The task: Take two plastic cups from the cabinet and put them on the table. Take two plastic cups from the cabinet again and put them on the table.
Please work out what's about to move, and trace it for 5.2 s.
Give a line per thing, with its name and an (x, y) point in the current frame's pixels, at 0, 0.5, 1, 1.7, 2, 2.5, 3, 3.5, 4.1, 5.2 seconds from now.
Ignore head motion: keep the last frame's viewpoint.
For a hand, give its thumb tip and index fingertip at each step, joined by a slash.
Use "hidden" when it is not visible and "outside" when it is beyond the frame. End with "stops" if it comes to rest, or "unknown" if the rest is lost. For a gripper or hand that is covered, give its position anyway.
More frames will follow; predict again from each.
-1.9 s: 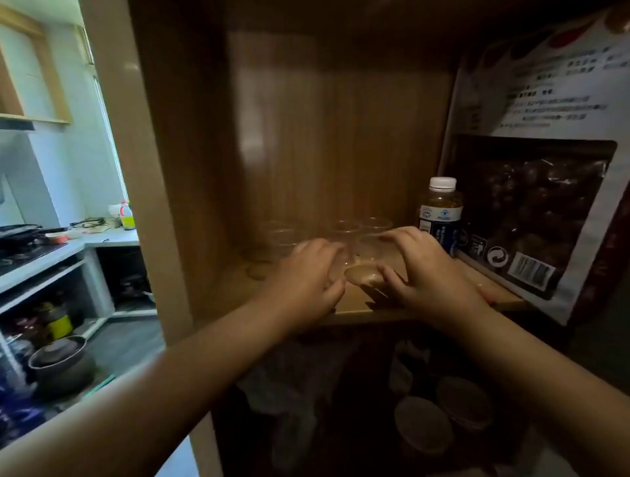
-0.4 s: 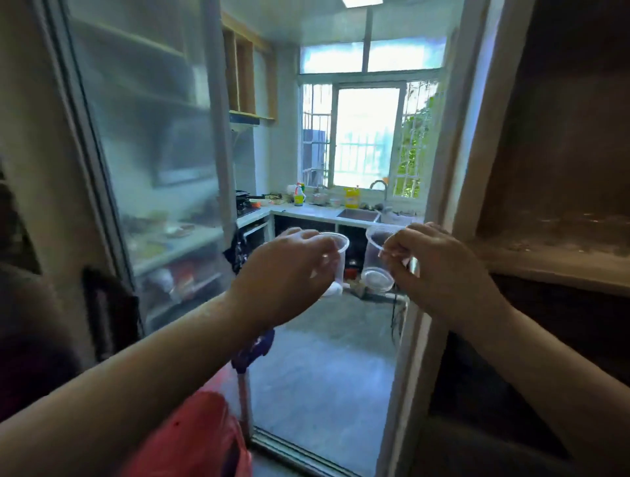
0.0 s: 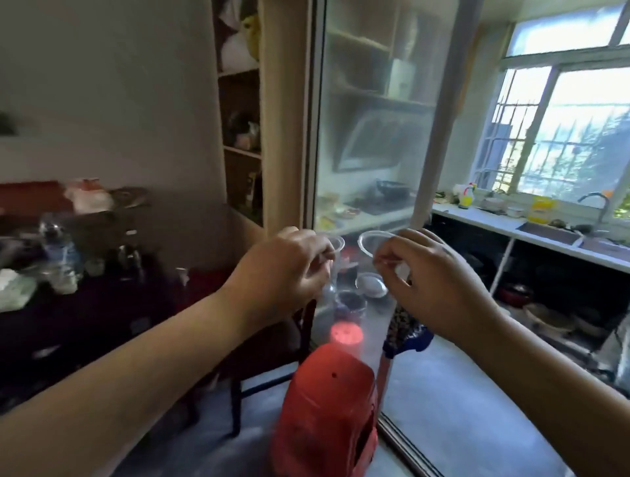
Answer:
clear plastic cup: (329, 261) (181, 257) (203, 223) (77, 241) (53, 240) (78, 245) (94, 257) (98, 270) (100, 272) (32, 218)
clear plastic cup: (375, 264) (227, 255) (238, 220) (115, 231) (85, 235) (104, 237) (114, 251) (119, 263) (120, 264) hidden
left hand: (330, 261)/(332, 258) (187, 253)/(189, 258) (203, 220)/(205, 222) (77, 238)/(80, 238) (53, 240)/(57, 240) (81, 248)/(85, 246) (97, 257)/(101, 257) (102, 269)/(104, 268) (105, 271)/(106, 268) (86, 202)/(94, 195)
right hand: (380, 262)/(377, 261) (227, 253)/(223, 246) (240, 220)/(239, 220) (122, 236)/(117, 235) (93, 241)/(86, 239) (110, 242)/(104, 242) (120, 254)/(116, 256) (124, 265)/(119, 268) (127, 268)/(118, 266) (97, 199)/(107, 193)

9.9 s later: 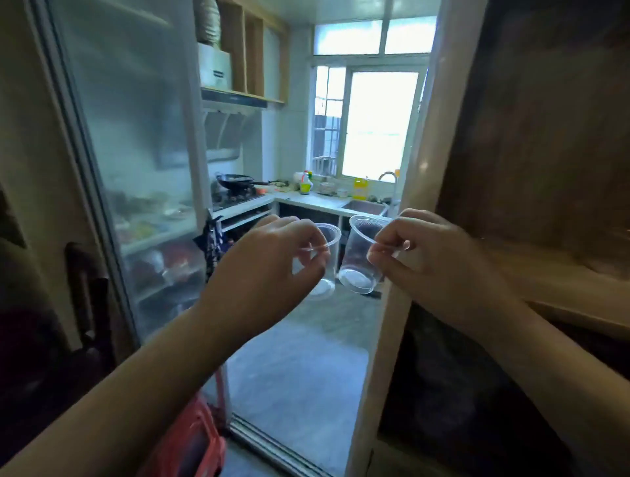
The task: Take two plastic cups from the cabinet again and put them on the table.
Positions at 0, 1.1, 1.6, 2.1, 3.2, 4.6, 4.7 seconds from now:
clear plastic cup: (320, 261) outside outside outside outside outside outside
clear plastic cup: (363, 255) outside outside outside outside outside outside
left hand: (328, 252)/(324, 255) outside outside outside outside outside outside
right hand: (370, 251)/(377, 256) outside outside outside outside outside outside

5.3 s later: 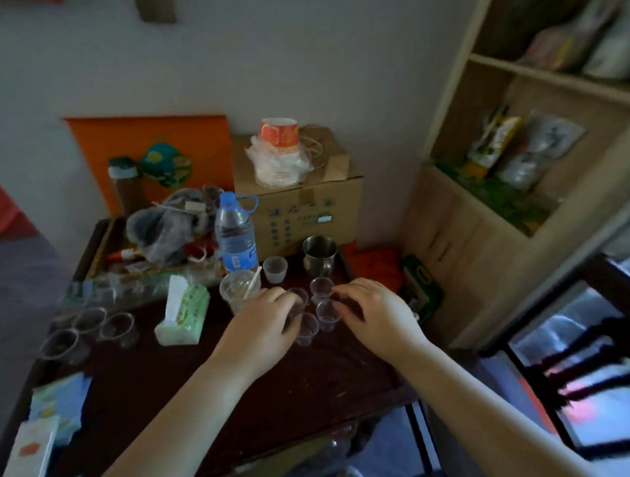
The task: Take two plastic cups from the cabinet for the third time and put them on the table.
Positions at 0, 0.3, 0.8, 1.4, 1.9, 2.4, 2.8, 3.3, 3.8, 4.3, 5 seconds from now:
left hand: (302, 313)/(304, 302) (385, 327)/(392, 303) unknown
right hand: (334, 302)/(331, 286) (421, 353)/(424, 306) unknown

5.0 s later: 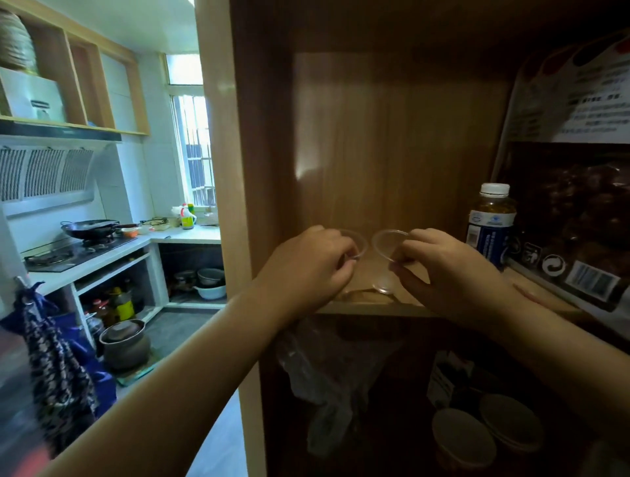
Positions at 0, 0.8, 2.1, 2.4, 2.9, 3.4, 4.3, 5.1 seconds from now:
clear plastic cup: (345, 258) outside hidden hidden hidden hidden hidden hidden
clear plastic cup: (389, 260) outside hidden hidden hidden hidden hidden hidden
left hand: (357, 256)/(359, 253) outside unknown
right hand: (395, 272)/(390, 266) outside unknown

